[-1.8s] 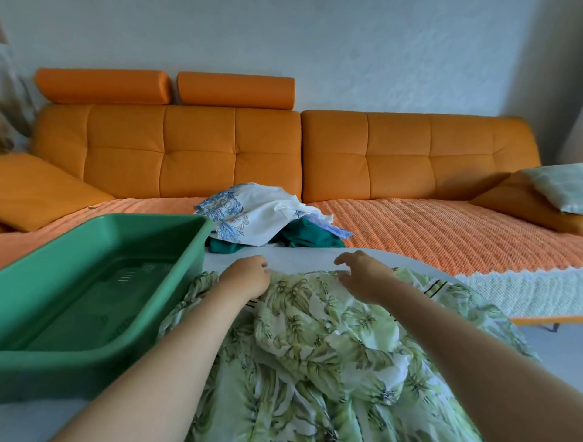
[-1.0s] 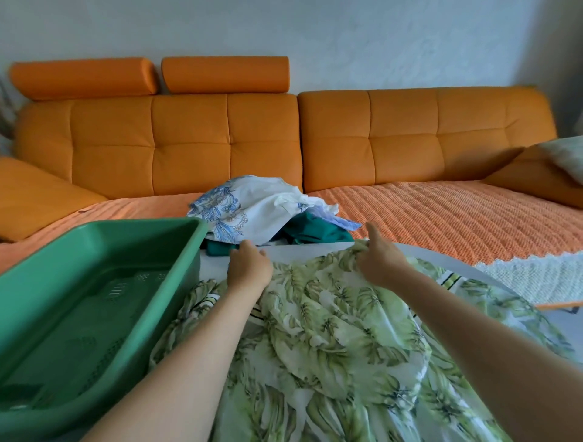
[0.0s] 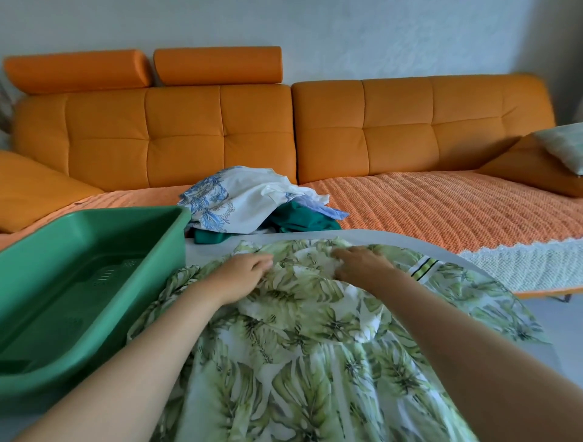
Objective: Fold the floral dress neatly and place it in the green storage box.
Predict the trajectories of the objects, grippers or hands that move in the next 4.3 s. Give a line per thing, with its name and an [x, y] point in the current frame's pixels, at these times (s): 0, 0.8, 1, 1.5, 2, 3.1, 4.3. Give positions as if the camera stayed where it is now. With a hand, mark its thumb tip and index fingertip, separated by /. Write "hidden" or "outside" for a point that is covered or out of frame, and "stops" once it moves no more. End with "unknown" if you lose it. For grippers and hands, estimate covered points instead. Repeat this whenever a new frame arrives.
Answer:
green floral dress: [310, 342] [312, 358] [313, 355] [312, 353] [310, 342] [306, 347] [292, 344]
green plastic storage box: [77, 301] [77, 301] [77, 301] [77, 301] [77, 301] [77, 301] [41, 308]
left hand: [271, 260]/[276, 255] [249, 256]/[266, 259] [255, 315]/[268, 314] [294, 354]/[287, 265] [285, 254]/[284, 249] [307, 320]/[300, 275] [140, 268]/[146, 240]
right hand: [336, 268]/[335, 250] [341, 242]/[334, 254] [320, 319]/[313, 316] [296, 303]/[296, 248] [301, 252]/[314, 245] [304, 278]/[294, 259] [120, 361]/[149, 322]

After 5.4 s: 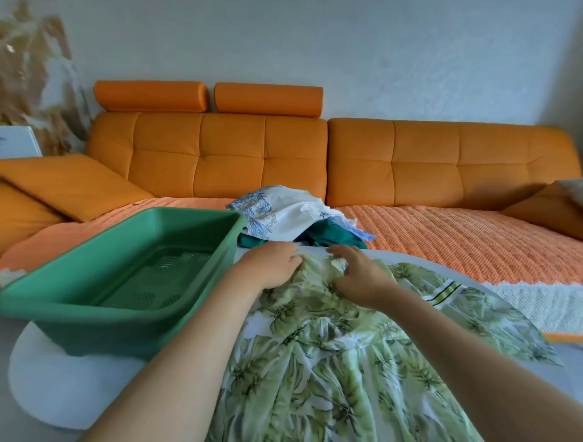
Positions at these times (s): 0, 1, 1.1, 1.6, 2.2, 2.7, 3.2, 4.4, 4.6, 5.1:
green floral dress: [337, 351] [341, 357] [338, 352] [341, 349] [338, 350] [333, 352] [338, 352] [297, 337] [304, 342] [329, 347]
left hand: [299, 254]/[285, 265] [310, 310]/[290, 308] [305, 284]/[287, 286] [278, 266]/[288, 271] [304, 328]/[295, 283] [310, 292]/[304, 288] [310, 319]/[298, 274] [241, 296]/[241, 292] [252, 283]/[252, 273] [298, 317]/[284, 273]
right hand: [337, 279]/[327, 249] [345, 286]/[358, 296] [344, 278]/[374, 301] [357, 298]/[341, 290] [362, 326]/[367, 319] [359, 299]/[354, 288] [359, 287]/[335, 259] [258, 238]/[263, 247] [267, 244]/[266, 237] [318, 305]/[320, 280]

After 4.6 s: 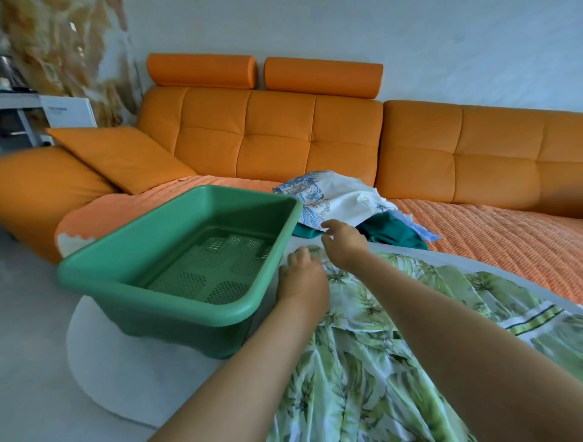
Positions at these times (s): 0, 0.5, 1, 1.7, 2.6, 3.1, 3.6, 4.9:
green floral dress: [364, 351] [396, 362] [416, 378] [417, 352] [464, 379] [412, 374] [405, 374] [408, 387]
left hand: [311, 279]/[309, 266] [361, 323]/[343, 270] [439, 347]/[415, 297] outside [522, 298]/[534, 270] [411, 277]/[411, 268] [395, 306]/[400, 315] [348, 310]/[319, 300]
right hand: [325, 235]/[322, 227] [388, 314]/[385, 282] [436, 326]/[436, 299] outside outside/[557, 286] [433, 332]/[396, 328] [454, 311]/[440, 281] [423, 374]/[404, 332]

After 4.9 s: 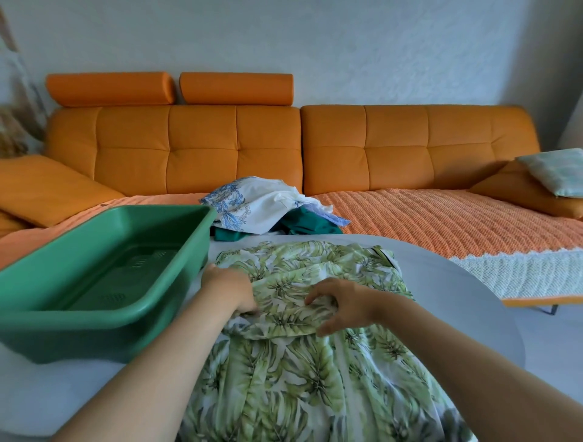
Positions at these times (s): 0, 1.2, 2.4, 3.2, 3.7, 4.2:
green floral dress: [310, 346] [316, 335] [310, 340] [312, 319] [307, 328] [306, 322]
left hand: [258, 295]/[235, 293] [310, 285]/[306, 265] [296, 308]/[261, 279] [269, 263]/[263, 251] [233, 276]/[221, 265] [242, 260]/[258, 236]
right hand: [316, 332]/[304, 303] [387, 253]/[382, 250] [301, 297]/[319, 274] [309, 272]/[325, 254] [259, 288]/[252, 276] [268, 283]/[264, 274]

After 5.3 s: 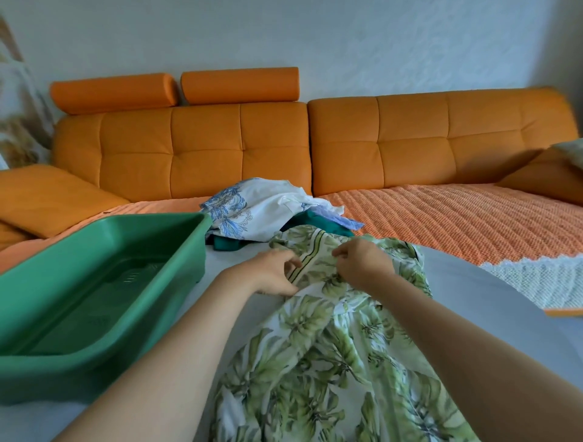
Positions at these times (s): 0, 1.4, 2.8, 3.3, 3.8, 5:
green floral dress: [342, 337] [348, 318] [346, 357] [357, 376] [378, 391] [355, 373]
left hand: [305, 290]/[302, 262] [303, 255]/[303, 250] [312, 285]/[311, 268] [258, 353]/[239, 350] [357, 419]/[383, 433] [283, 359]/[264, 383]
right hand: [348, 258]/[331, 252] [317, 244]/[315, 242] [328, 296]/[326, 275] outside/[272, 399] [349, 367]/[371, 322] [311, 295]/[290, 294]

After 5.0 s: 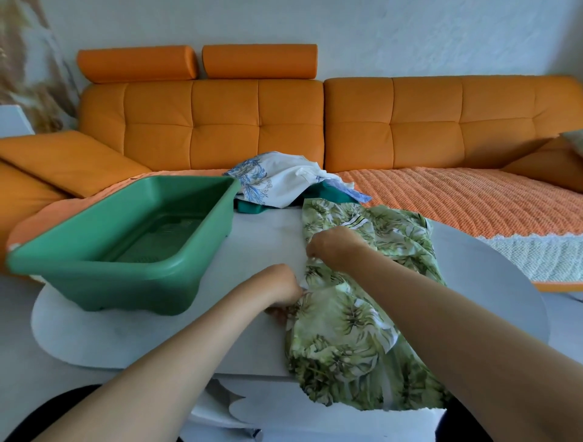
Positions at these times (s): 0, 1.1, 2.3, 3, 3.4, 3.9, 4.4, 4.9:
green floral dress: [360, 305] [354, 310] [350, 300] [353, 289] [351, 284] [346, 280] [311, 280] [309, 276]
left hand: [303, 290]/[289, 305] [292, 271]/[296, 262] [336, 261]/[320, 236] [356, 247]/[344, 226] [360, 240]/[352, 223] [336, 215]/[331, 208] [296, 213]/[287, 207] [297, 204]/[305, 202]
right hand: [326, 247]/[307, 247] [317, 273]/[322, 240] [330, 255]/[334, 235] [362, 242]/[363, 227] [382, 230]/[408, 230] [371, 216]/[367, 200] [327, 222]/[308, 210] [303, 214]/[298, 195]

